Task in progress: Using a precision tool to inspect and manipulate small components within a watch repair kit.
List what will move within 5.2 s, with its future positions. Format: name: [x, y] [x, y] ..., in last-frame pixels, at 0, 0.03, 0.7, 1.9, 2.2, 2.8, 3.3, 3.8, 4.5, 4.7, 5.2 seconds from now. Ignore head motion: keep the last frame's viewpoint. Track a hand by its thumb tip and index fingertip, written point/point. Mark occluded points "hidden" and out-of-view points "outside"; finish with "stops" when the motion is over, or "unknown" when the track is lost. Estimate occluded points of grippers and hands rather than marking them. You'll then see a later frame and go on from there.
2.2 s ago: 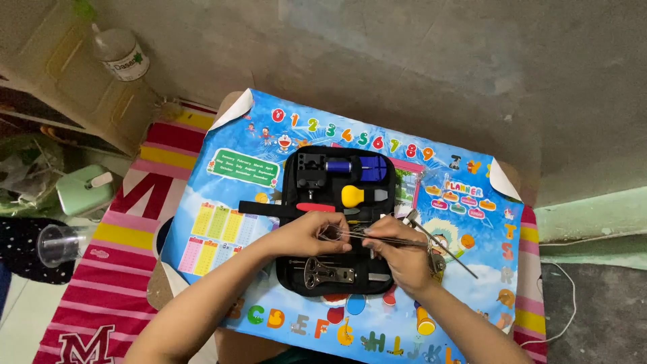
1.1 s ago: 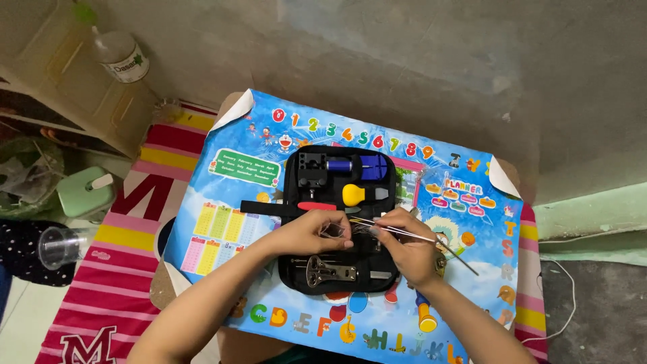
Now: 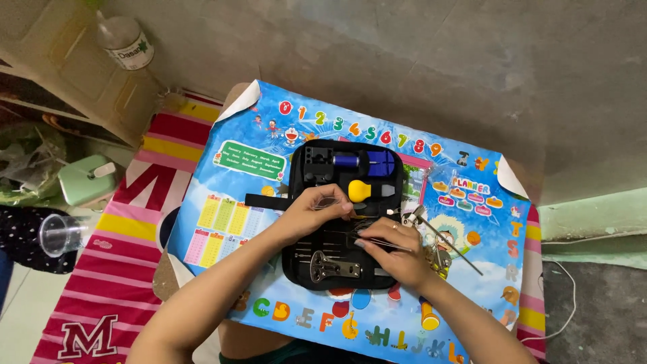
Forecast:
silver metal tweezers: [385, 243] [385, 242] [385, 235] [412, 236] [410, 238] [413, 233] [413, 232] [396, 236] [408, 230] [399, 238] [413, 231]
small clear bag of pins: [326, 203] [326, 203] [328, 205] [329, 212] [332, 221] [332, 224] [333, 226] [331, 223] [335, 228] [338, 233] [335, 225]
left hand: [353, 207]/[349, 212] [353, 208]/[350, 212] [353, 211]/[351, 213] [351, 221]/[349, 219] [355, 229]/[347, 228] [353, 230]/[351, 227] [354, 235]/[349, 231] [352, 233]/[347, 230] [355, 244]/[353, 237] [357, 250]/[353, 241] [358, 242]/[354, 236]
right hand: [360, 238]/[358, 236] [359, 237]/[357, 235] [360, 234]/[360, 231] [391, 227]/[392, 225] [387, 233]/[390, 226] [391, 222]/[392, 224] [391, 221]/[390, 224] [375, 228]/[375, 228] [394, 227]/[395, 229] [385, 236]/[387, 236] [394, 226]/[397, 222]

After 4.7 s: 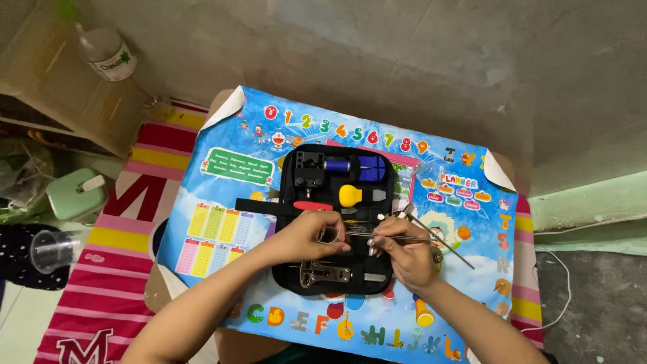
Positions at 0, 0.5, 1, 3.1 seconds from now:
silver metal tweezers: [387, 237] [401, 229] [426, 216] [393, 248]
small clear bag of pins: [328, 235] [325, 228] [320, 216] [312, 227]
left hand: [346, 250]/[342, 242] [347, 242]/[343, 237] [345, 236]/[345, 220] unknown
right hand: [373, 235]/[376, 235] [382, 225]/[385, 221] [411, 210]/[414, 207] [376, 246]/[376, 238]

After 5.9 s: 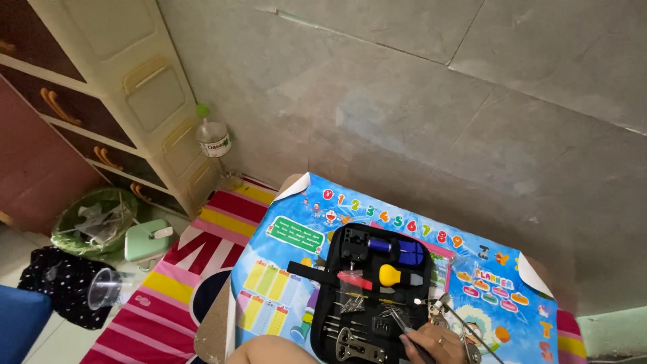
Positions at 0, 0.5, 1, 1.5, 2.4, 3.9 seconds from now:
silver metal tweezers: [411, 338] [407, 333] [412, 340] [419, 348] [418, 337] [419, 312]
small clear bag of pins: [352, 298] [352, 298] [352, 298] [352, 298] [352, 298] [360, 277]
right hand: [401, 335]/[404, 331] [398, 332]/[402, 329] [404, 351]/[397, 338] [407, 335]/[407, 327] [403, 329]/[404, 325] [401, 298]/[401, 300]

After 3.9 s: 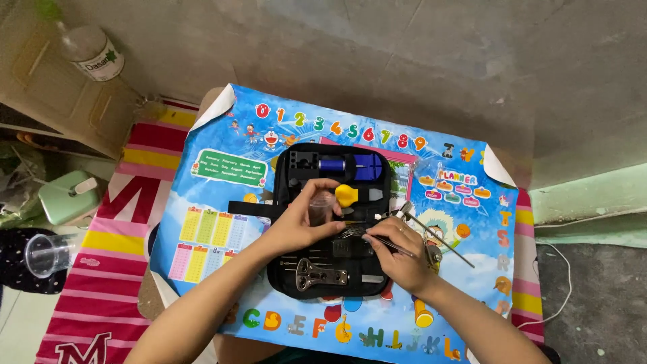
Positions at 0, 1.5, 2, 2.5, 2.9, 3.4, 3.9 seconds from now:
silver metal tweezers: [386, 243] [382, 241] [397, 228] [391, 232] [388, 232] [390, 231] [413, 227]
small clear bag of pins: [321, 210] [338, 234] [332, 224] stops
left hand: [343, 227]/[338, 188] [355, 253]/[357, 221] [350, 241]/[350, 203] [345, 235]/[348, 206] [345, 234]/[349, 208] [345, 231]/[349, 209] [346, 237]/[350, 215]
right hand: [366, 231]/[367, 233] [367, 239]/[369, 239] [380, 223]/[382, 224] [374, 226]/[372, 227] [374, 226]/[372, 227] [373, 227]/[370, 227] [397, 223]/[397, 228]

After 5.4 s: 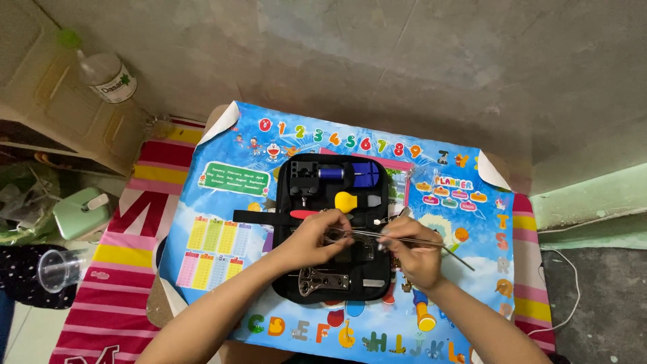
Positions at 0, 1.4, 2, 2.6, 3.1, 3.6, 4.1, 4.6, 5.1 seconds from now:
silver metal tweezers: [398, 239] [400, 231] [391, 240] [400, 224] [397, 232] [388, 240] [389, 240] [388, 239] [399, 238]
small clear bag of pins: [335, 234] [330, 227] [336, 239] [320, 216] [323, 217] [325, 219] [325, 220] [325, 221] [333, 232]
left hand: [347, 245]/[347, 236] [347, 239]/[348, 223] [348, 251]/[350, 240] [344, 229]/[340, 221] [343, 230]/[341, 216] [347, 236]/[346, 219] [346, 237]/[346, 221] [347, 238]/[347, 222] [351, 248]/[351, 232]
right hand: [381, 237]/[383, 238] [382, 229]/[384, 230] [374, 240]/[377, 240] [381, 223]/[384, 220] [375, 233]/[376, 232] [372, 238]/[369, 241] [372, 237]/[370, 239] [372, 235]/[371, 236] [385, 239]/[389, 240]

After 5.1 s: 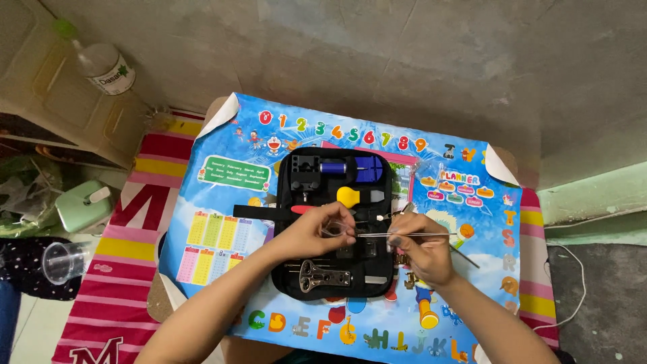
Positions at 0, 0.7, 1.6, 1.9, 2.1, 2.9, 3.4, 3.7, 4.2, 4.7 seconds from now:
silver metal tweezers: [403, 235] [398, 230] [388, 234] [387, 233] [393, 233] [386, 243] [394, 233] [387, 235] [403, 230] [382, 234]
small clear bag of pins: [335, 227] [335, 231] [323, 214] [322, 214] [322, 215] [335, 231] [324, 217] [323, 217] [324, 218] [330, 229]
left hand: [353, 244]/[353, 228] [353, 243]/[353, 233] [349, 218]/[348, 217] [348, 219]/[347, 217] [348, 219]/[348, 217] [353, 240]/[353, 234] [349, 226]/[346, 223] [349, 225]/[345, 222] [349, 228]/[346, 223] [353, 238]/[352, 231]
right hand: [388, 236]/[393, 236] [380, 228]/[385, 228] [370, 227]/[367, 227] [371, 228]/[369, 228] [375, 228]/[373, 230] [369, 239]/[372, 240] [375, 229]/[376, 228] [370, 230]/[368, 231] [382, 226]/[384, 229] [365, 235]/[369, 232]

